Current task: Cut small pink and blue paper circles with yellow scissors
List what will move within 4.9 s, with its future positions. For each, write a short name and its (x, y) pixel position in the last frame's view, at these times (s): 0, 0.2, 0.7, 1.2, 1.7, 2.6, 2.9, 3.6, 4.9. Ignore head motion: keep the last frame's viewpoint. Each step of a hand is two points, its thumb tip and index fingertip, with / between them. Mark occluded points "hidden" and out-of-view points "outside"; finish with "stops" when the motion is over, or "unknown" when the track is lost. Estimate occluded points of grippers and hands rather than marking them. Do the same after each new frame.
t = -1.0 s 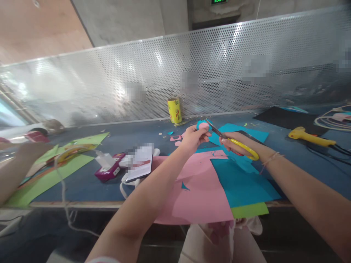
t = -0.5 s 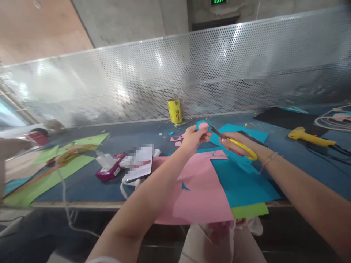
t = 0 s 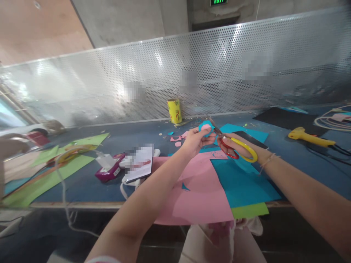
pink and blue paper circle: (206, 128) (207, 129) (209, 131) (209, 131) (203, 133) (194, 130) (194, 129) (203, 129) (201, 124)
left hand: (212, 129)/(211, 132) (214, 129)/(212, 132) (217, 131)/(212, 136) (216, 130)/(211, 135) (209, 136)/(202, 140) (197, 134)/(194, 132) (198, 131)/(193, 130) (207, 133)/(200, 132) (205, 125)/(197, 129)
right hand: (220, 138)/(223, 149) (221, 137)/(223, 149) (222, 138)/(224, 150) (221, 134)/(226, 146) (211, 140)/(217, 143) (217, 145)/(219, 143) (219, 144)/(221, 143) (219, 148)/(221, 145) (219, 139)/(222, 144)

